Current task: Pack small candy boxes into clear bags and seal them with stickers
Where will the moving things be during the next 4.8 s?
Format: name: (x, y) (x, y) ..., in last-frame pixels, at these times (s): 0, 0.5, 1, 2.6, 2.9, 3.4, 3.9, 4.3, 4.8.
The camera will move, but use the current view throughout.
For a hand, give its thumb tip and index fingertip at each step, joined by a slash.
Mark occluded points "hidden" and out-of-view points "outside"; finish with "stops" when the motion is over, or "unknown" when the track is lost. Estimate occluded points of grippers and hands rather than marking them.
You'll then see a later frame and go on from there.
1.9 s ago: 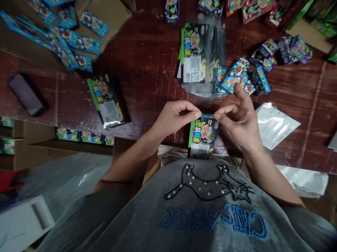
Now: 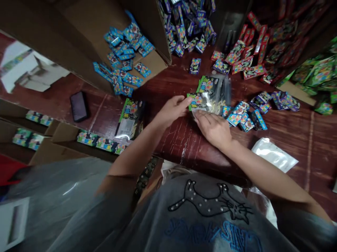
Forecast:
clear candy bag with green and black print: (204, 104) (211, 148) (223, 152) (224, 118) (201, 130) (187, 134) (190, 137) (199, 138) (198, 130)
left hand: (191, 98)/(188, 101) (216, 143)/(219, 137) (218, 153)/(214, 151) (219, 117)/(220, 111) (200, 133)/(206, 126) (192, 136)/(192, 131) (194, 137)/(190, 141) (200, 145)/(200, 142) (197, 130)/(195, 131)
right hand: (197, 123)/(194, 118) (219, 132)/(218, 129) (234, 144)/(233, 139) unknown

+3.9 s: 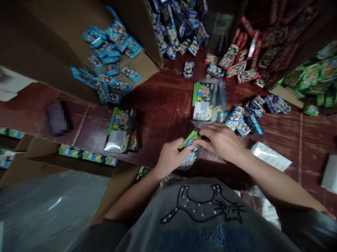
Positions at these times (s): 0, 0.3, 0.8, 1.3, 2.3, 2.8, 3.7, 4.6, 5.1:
clear candy bag with green and black print: (190, 148) (200, 151) (196, 138) (196, 138) (196, 138) (196, 138) (196, 138) (196, 138) (199, 152)
small blue candy box: (233, 121) (233, 121) (233, 121) (235, 123) (220, 154) (220, 154) hidden (222, 159) (221, 154)
small purple candy box: hidden hidden (266, 109) (260, 107) (233, 155) (233, 155) (244, 160) (240, 158) (231, 154)
small red candy box: (236, 69) (236, 69) (236, 69) (236, 69) (239, 69) (260, 84) (252, 161) (254, 162) (249, 163)
small green candy box: hidden hidden hidden hidden (333, 87) (313, 116) (276, 168) (277, 173) (271, 170)
left hand: (193, 147)/(188, 151) (200, 156)/(200, 151) (196, 139)/(192, 139) (230, 130)/(253, 118) (247, 78)/(247, 61) (251, 90)/(253, 85) (243, 169)/(258, 149) (224, 174)/(241, 152) (193, 161)/(200, 139)
right hand: (194, 141)/(198, 137) (208, 147)/(206, 147) (215, 139)/(214, 125) (255, 103)/(257, 90) (324, 78)/outside unknown

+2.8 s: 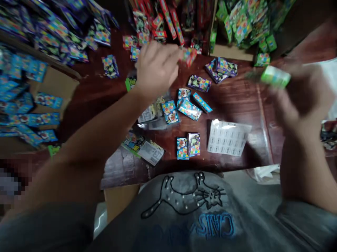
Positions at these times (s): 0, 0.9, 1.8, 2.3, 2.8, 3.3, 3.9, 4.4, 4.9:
clear candy bag with green and black print: (142, 146) (142, 146) (142, 146) (155, 158) (158, 163) (163, 162) (166, 156) (168, 154) (173, 153)
small blue candy box: (182, 148) hidden (186, 153) (185, 147) (183, 157) hidden hidden hidden hidden
small purple candy box: (194, 144) (208, 145) (201, 146) (195, 144) (191, 155) (191, 156) (190, 151) hidden hidden
small red candy box: (189, 56) (214, 144) (214, 145) (209, 148) (205, 151) (201, 154) (197, 151) (193, 149) (194, 150)
small green candy box: (249, 75) (229, 147) (229, 153) (217, 155) (217, 155) (217, 155) (207, 156) (204, 154) (205, 152)
left hand: (179, 69)/(182, 59) (209, 154)/(216, 130) (191, 167)/(198, 141) (160, 166)/(158, 142) (167, 170)/(163, 146) (171, 170)/(170, 145) (175, 167)/(171, 143) (175, 165)/(174, 140) (179, 164)/(177, 139)

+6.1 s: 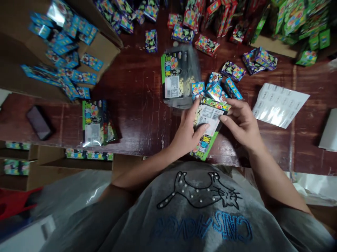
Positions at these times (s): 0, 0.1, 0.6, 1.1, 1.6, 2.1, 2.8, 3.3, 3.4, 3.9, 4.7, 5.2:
clear candy bag with green and black print: (206, 130) (207, 132) (202, 136) (202, 137) (213, 140) (235, 136) (235, 136) (235, 136) (235, 136) (227, 136) (207, 144) (189, 125)
white sticker sheet: (280, 105) (280, 105) (280, 105) (280, 105) (280, 105) (272, 107) (270, 105) (262, 108) (263, 109) (266, 106) stops
left hand: (205, 126)/(197, 96) (205, 129)/(200, 102) (197, 120)/(201, 115) (202, 117)/(201, 118) (214, 125)/(212, 124) (252, 115)/(254, 113) (270, 88)/(272, 72) (263, 92)/(269, 73) (265, 92)/(270, 74) (226, 118)/(229, 120) (205, 129)/(206, 117) (177, 142)/(167, 132)
right hand: (222, 121)/(224, 100) (218, 120)/(218, 106) (217, 125)/(221, 112) (215, 124)/(215, 117) (231, 126)/(228, 129) (280, 95)/(278, 93) (301, 89)/(292, 89) (287, 86)/(300, 58) (292, 87)/(304, 56) (269, 117)/(269, 94) (221, 130)/(235, 97) (209, 125)/(229, 101)

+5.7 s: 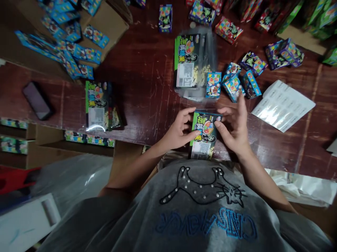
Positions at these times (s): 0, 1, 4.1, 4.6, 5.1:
clear candy bag with green and black print: (204, 135) (200, 139) (93, 100) stops
clear candy bag with green and black print: (186, 61) (186, 61) (183, 54) (168, 95) (152, 125)
left hand: (200, 134)/(196, 111) (195, 119)/(195, 117) unknown
right hand: (215, 126)/(238, 95) (210, 128)/(235, 89) (179, 94)/(181, 79) (169, 86)/(166, 75) (156, 121)/(162, 123)

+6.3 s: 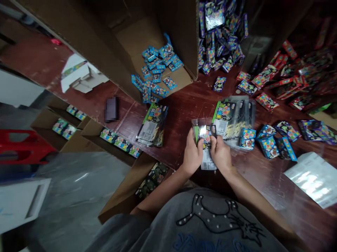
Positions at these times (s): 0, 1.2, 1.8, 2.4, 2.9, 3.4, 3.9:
clear candy bag with green and black print: (206, 143) (228, 147) (228, 147) (234, 158) (223, 159) (227, 165) (235, 171)
small blue candy box: (247, 138) (248, 140) (254, 172) (254, 170) (254, 170) (245, 172) (247, 180)
small purple candy box: (287, 130) (287, 130) (294, 127) (277, 194) (274, 182) (258, 179) (257, 185)
left hand: (202, 139)/(194, 128) (243, 142)/(258, 129) (256, 169)/(263, 164) (203, 164)/(226, 157) (209, 165)/(222, 158) (219, 174)/(229, 158) (224, 181)/(236, 165)
right hand: (211, 138)/(211, 141) (275, 147)/(292, 128) (286, 139)/(287, 119) (273, 211)/(288, 188) (264, 194)/(269, 166) (245, 185)/(247, 163) (253, 197)/(252, 171)

